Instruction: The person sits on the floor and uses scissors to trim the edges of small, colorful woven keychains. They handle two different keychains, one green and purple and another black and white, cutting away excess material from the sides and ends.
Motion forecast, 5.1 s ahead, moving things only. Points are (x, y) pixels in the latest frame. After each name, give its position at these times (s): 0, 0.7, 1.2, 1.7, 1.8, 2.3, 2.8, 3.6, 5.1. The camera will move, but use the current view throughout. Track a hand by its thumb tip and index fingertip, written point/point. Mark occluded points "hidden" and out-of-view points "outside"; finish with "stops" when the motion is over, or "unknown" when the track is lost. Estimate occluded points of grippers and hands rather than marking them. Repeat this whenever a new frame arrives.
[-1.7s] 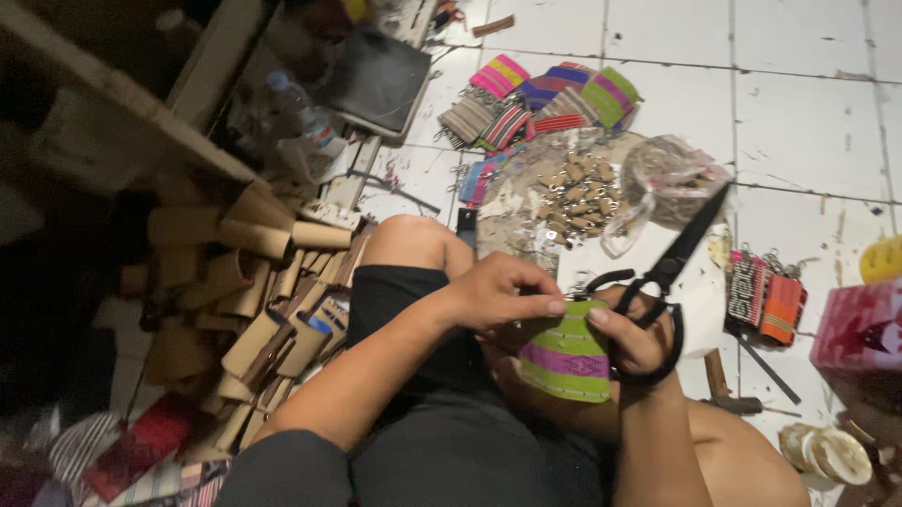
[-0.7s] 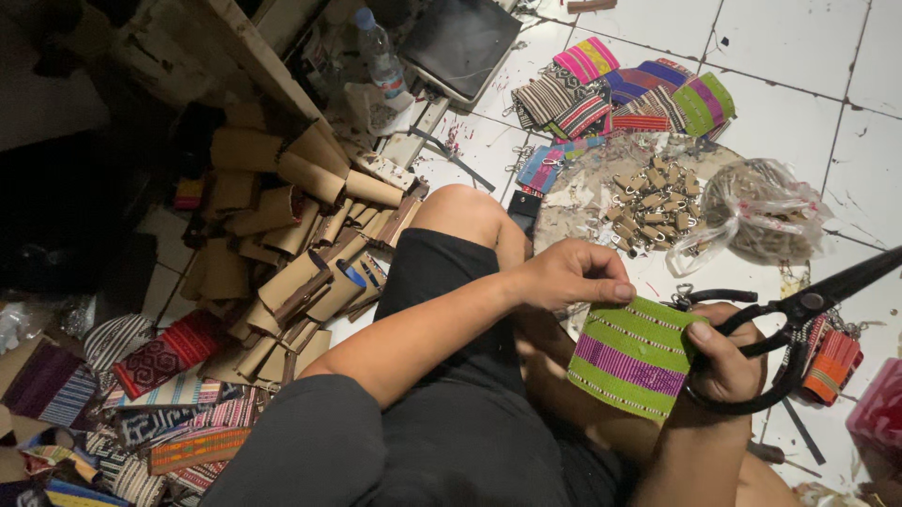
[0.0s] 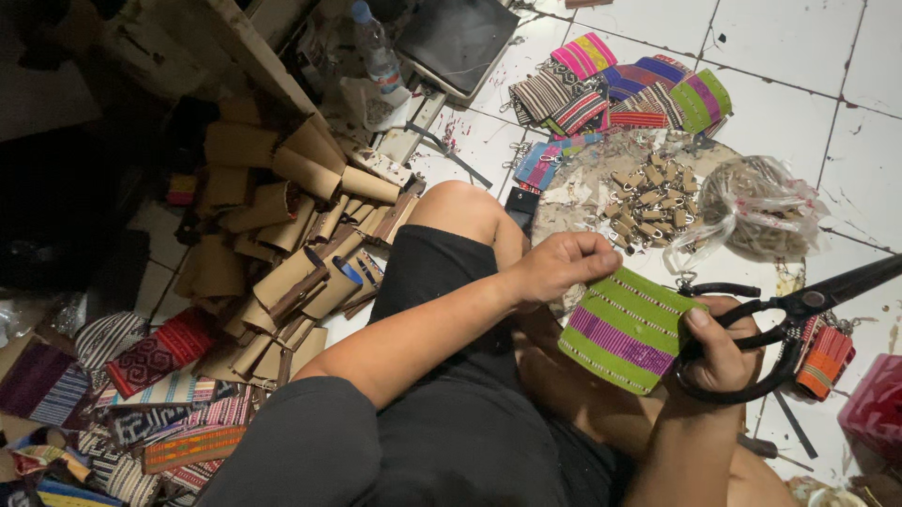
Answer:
green and purple woven keychain: (626, 331) (621, 299) (615, 258) (636, 257) (635, 252) (579, 276) (570, 334) (544, 240) (638, 235)
large black scissors: (798, 306) (760, 298) (668, 282) (672, 292) (663, 291) (672, 289) (625, 330) (619, 330) (657, 295)
left hand: (614, 260)/(611, 271) (636, 290)/(604, 240) (638, 229)/(604, 187) (657, 227)/(619, 184) (658, 223)/(618, 177) (582, 170)/(627, 214) (629, 294)/(615, 287) (565, 152)/(580, 170) (655, 215)/(622, 147)
right hand: (698, 317)/(690, 306) (665, 294)/(673, 289) (645, 322)/(599, 292) (648, 336)/(612, 324) (640, 342)/(608, 328) (714, 355)/(598, 332) (656, 371)/(587, 367) (618, 372)/(603, 366) (628, 348)/(616, 328)

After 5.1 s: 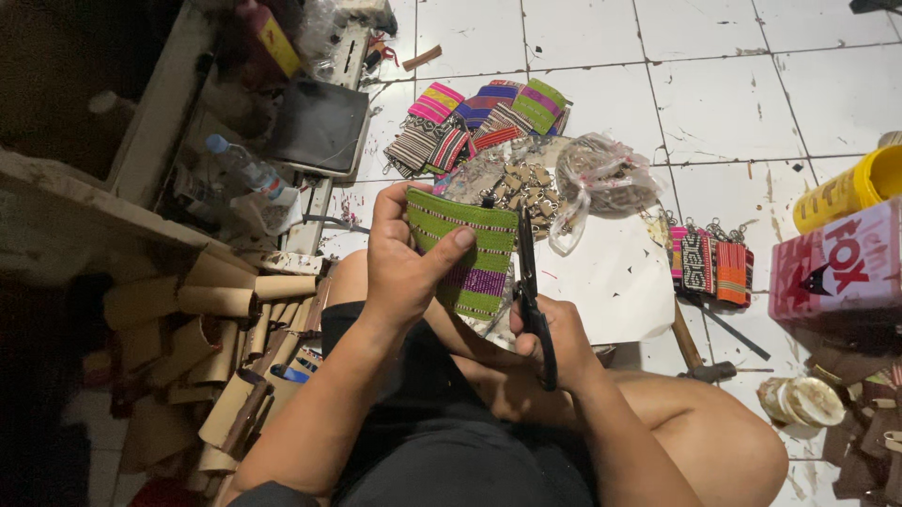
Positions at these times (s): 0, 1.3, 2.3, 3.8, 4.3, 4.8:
green and purple woven keychain: (468, 253) (429, 249) (415, 255) (486, 263) (496, 264) (455, 207)
large black scissors: (528, 289) (530, 300) (563, 301) (585, 274) (598, 270) (552, 263)
left hand: (467, 234)/(425, 190) (451, 242)/(399, 174) (417, 233)/(401, 192) (502, 290)/(509, 275) (503, 285)/(457, 248) (486, 227)/(400, 189)
right hand: (516, 346)/(517, 330) (521, 369)/(535, 340) (537, 342)/(559, 320) (519, 291)/(523, 286) (538, 285)/(542, 281) (537, 324)/(512, 269)

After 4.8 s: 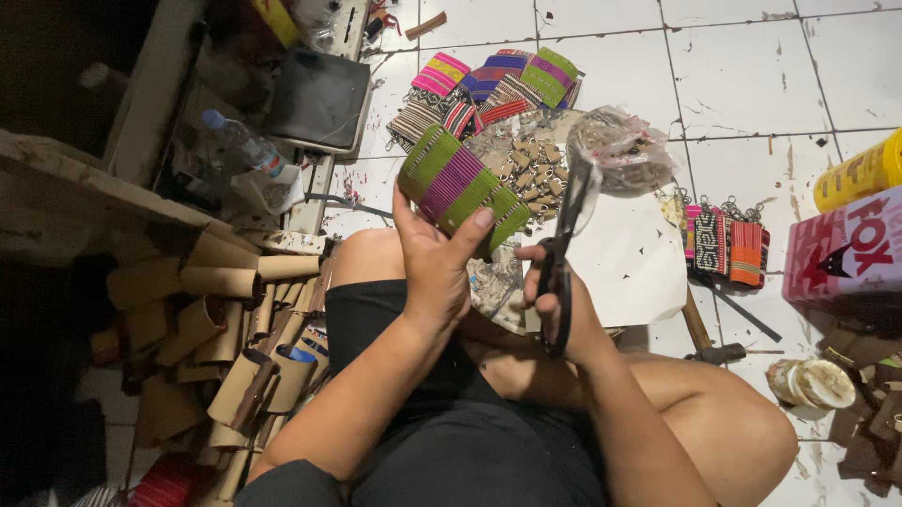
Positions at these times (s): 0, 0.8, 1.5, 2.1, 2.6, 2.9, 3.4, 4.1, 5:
green and purple woven keychain: (461, 189) (500, 228) (508, 235) (508, 235) (506, 238) (498, 234) (482, 217) (466, 198) (525, 259)
large black scissors: (561, 246) (588, 253) (592, 263) (587, 263) (592, 263) (574, 265) (567, 264) (559, 269) (644, 241)
left hand: (493, 211)/(403, 170) (516, 232)/(501, 199) (524, 238)/(513, 210) (524, 242)/(512, 210) (525, 248)/(511, 211) (519, 247)/(497, 203) (499, 238)/(463, 193) (487, 221)/(436, 171) (449, 212)/(481, 233)
right hand: (545, 310)/(519, 252) (569, 299)/(515, 284) (553, 304)/(519, 246) (555, 308)/(517, 266) (557, 314)/(522, 295) (559, 331)/(543, 306) (557, 339)/(542, 307) (544, 339)/(551, 315) (565, 284)/(555, 281)

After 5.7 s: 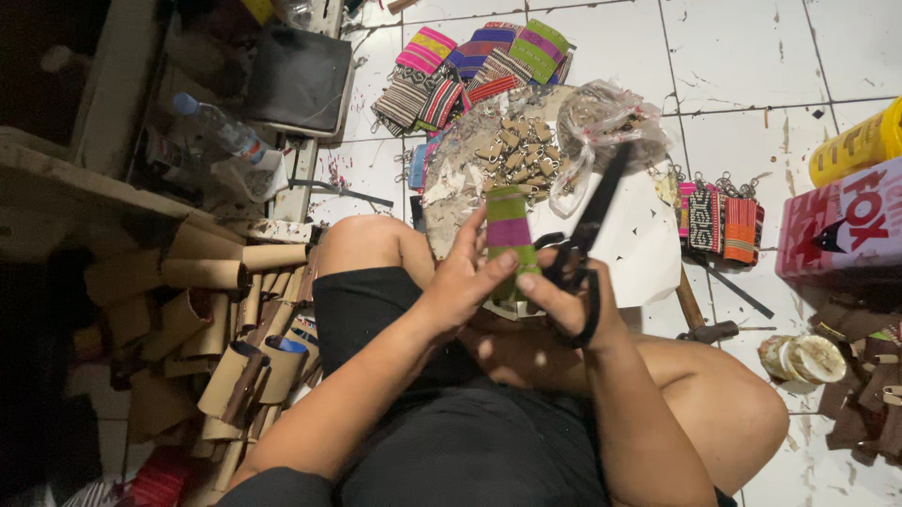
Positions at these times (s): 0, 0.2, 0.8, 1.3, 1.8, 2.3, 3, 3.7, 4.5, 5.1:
green and purple woven keychain: (509, 239) (513, 242) (455, 221) (455, 223) (514, 275) (557, 248) (537, 250) (521, 240) (540, 256) (541, 258)
large black scissors: (581, 246) (559, 249) (562, 244) (532, 286) (562, 307) stops
left hand: (527, 263)/(494, 212) (476, 234)/(498, 205) (388, 204)/(474, 210) (358, 202)/(480, 210) (434, 225)/(535, 270) (504, 259)/(497, 226) (485, 280)/(476, 196) (481, 255)/(463, 238) (503, 264)/(483, 244) (500, 257)/(480, 239)
right hand: (521, 280)/(532, 264) (528, 279)/(523, 298) (537, 261)/(549, 244) (545, 298)/(555, 269) (550, 259)/(545, 234) (593, 237)/(599, 226) (569, 246)/(578, 211) (572, 276)/(589, 213) (582, 268)/(609, 262) (585, 264)/(626, 258)

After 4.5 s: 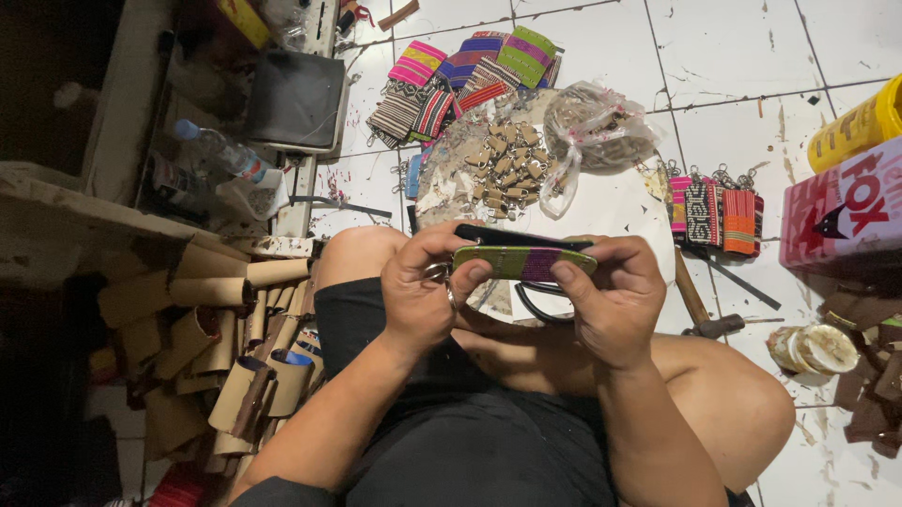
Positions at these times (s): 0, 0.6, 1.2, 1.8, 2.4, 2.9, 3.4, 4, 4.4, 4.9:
green and purple woven keychain: (523, 256) (525, 258) (522, 261) (516, 267) (518, 287) (525, 290) (535, 284) (531, 270) (466, 254) (470, 252)
left hand: (486, 266)/(466, 248) (484, 259)/(465, 243) (480, 262)/(460, 250) (477, 279)/(458, 264) (479, 297)/(464, 277) (488, 298)/(473, 279) (492, 286)/(464, 269) (496, 261)/(454, 221) (454, 190)/(432, 161) (422, 173)/(429, 159)
right hand: (567, 267)/(593, 259) (569, 262)/(610, 254) (570, 264)/(610, 261) (549, 294)/(597, 292) (546, 323)/(577, 330) (553, 314)/(590, 329) (574, 290)/(621, 284) (564, 278)/(594, 233) (482, 284)/(480, 283) (490, 282)/(488, 289)

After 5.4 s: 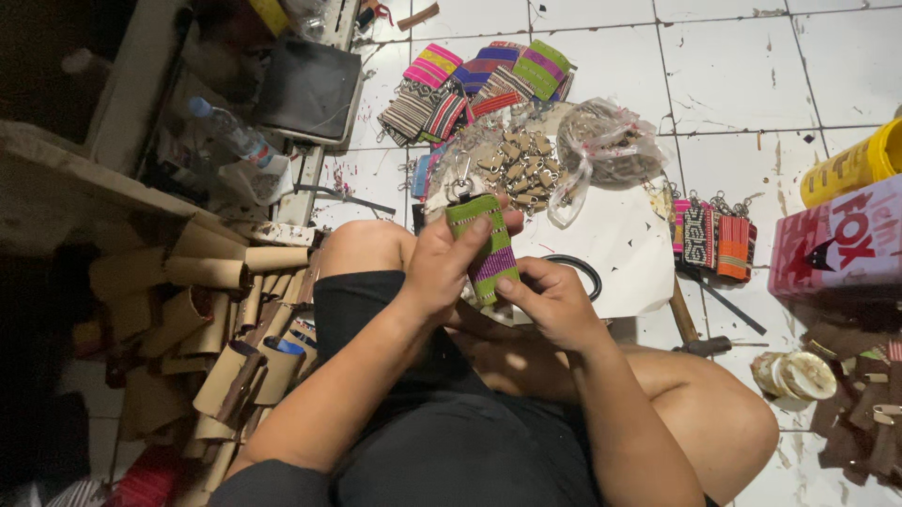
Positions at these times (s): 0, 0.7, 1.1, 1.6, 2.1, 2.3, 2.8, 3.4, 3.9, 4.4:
green and purple woven keychain: (483, 249) (484, 256) (511, 286) (506, 270) (486, 248) (485, 257) (516, 283) (497, 277) (488, 270) (753, 180)
left hand: (486, 223)/(503, 201) (483, 215)/(502, 191) (519, 260)/(538, 235) (496, 234)/(519, 210) (484, 219)/(482, 207) (467, 220)/(491, 234) (495, 242)/(512, 263) (474, 227)/(503, 234) (416, 209)/(425, 211) (517, 329)/(525, 338)
right hand: (497, 283)/(493, 285) (505, 280)/(494, 283) (530, 264)/(518, 270) (518, 267)/(508, 274) (496, 279)/(496, 282) (508, 269)/(505, 296) (548, 261)/(526, 289) (510, 268)/(502, 285) (503, 277)/(503, 273) (752, 226)/(773, 208)

